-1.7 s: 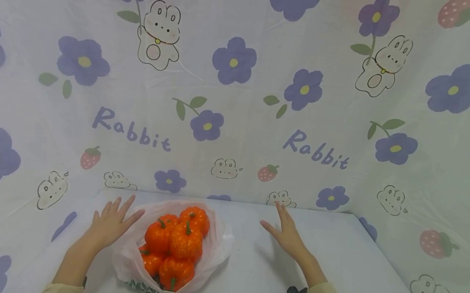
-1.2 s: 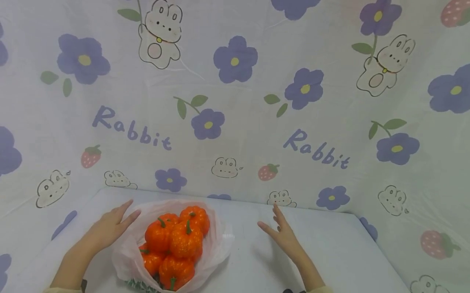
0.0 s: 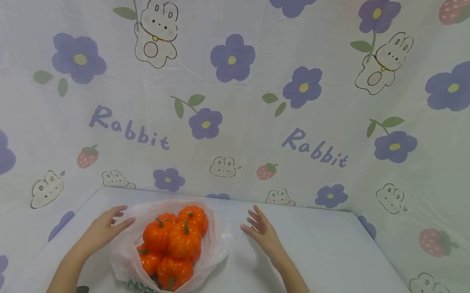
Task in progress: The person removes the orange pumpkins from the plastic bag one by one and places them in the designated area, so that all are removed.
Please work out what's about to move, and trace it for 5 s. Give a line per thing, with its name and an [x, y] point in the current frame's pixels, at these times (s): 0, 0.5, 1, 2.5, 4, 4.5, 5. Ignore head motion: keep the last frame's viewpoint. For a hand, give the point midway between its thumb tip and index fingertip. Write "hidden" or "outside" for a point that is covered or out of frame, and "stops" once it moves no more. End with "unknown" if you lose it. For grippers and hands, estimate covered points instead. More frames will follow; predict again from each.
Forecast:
right hand: [251, 208] [243, 209] [234, 209] [210, 219] [199, 227] [201, 227] [206, 224]

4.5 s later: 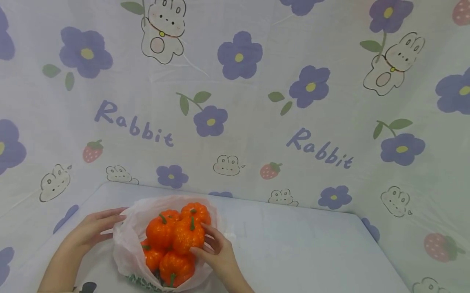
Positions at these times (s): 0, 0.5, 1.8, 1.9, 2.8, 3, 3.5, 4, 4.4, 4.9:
small orange pumpkin: [189, 236] [193, 233] [226, 213] [229, 212] [243, 212] [245, 214] [249, 219] [250, 221] stops
right hand: [204, 224] [209, 222] [237, 207] [239, 206] [251, 207] [253, 208] [258, 213] stops

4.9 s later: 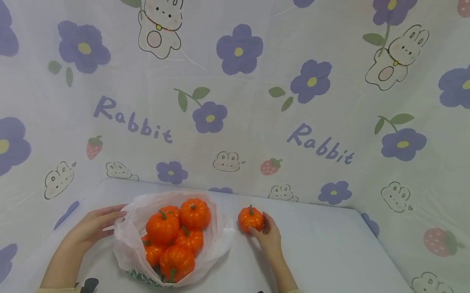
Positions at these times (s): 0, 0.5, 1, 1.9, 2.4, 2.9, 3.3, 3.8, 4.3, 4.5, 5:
right hand: [258, 213] [257, 208] [254, 202] [232, 199] [220, 203] [212, 205] [209, 207] [208, 207] [208, 207] [208, 207] [213, 205]

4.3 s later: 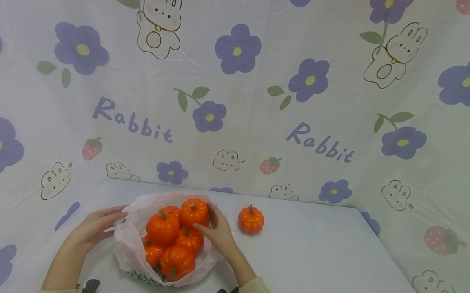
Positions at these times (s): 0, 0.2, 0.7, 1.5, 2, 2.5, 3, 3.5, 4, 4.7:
small orange pumpkin: [195, 213] [195, 213] [200, 209] [216, 205] [232, 200] [245, 199] [257, 201] [270, 206] [276, 211] [278, 219]
right hand: [208, 205] [208, 205] [213, 203] [228, 200] [242, 196] [253, 196] [265, 198] [275, 203] [281, 207] [284, 214]

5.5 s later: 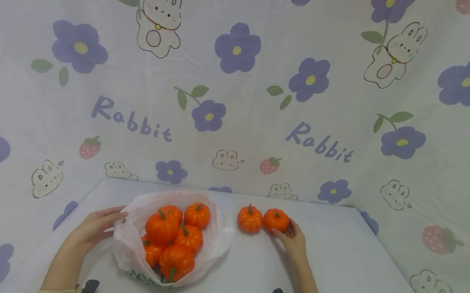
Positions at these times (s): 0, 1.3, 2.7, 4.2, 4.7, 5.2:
right hand: [282, 216] [266, 201] [216, 224] [192, 239] stops

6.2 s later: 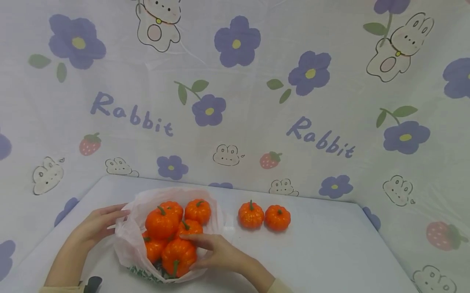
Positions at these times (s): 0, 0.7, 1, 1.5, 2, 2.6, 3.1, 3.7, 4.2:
small orange pumpkin: [179, 257] [190, 248] [197, 239] [219, 228] [239, 216] [261, 204] [279, 201] [295, 205] [301, 210]
right hand: [194, 241] [204, 232] [214, 225] [232, 217] [249, 207] [271, 199] [287, 198] [302, 201] [308, 205]

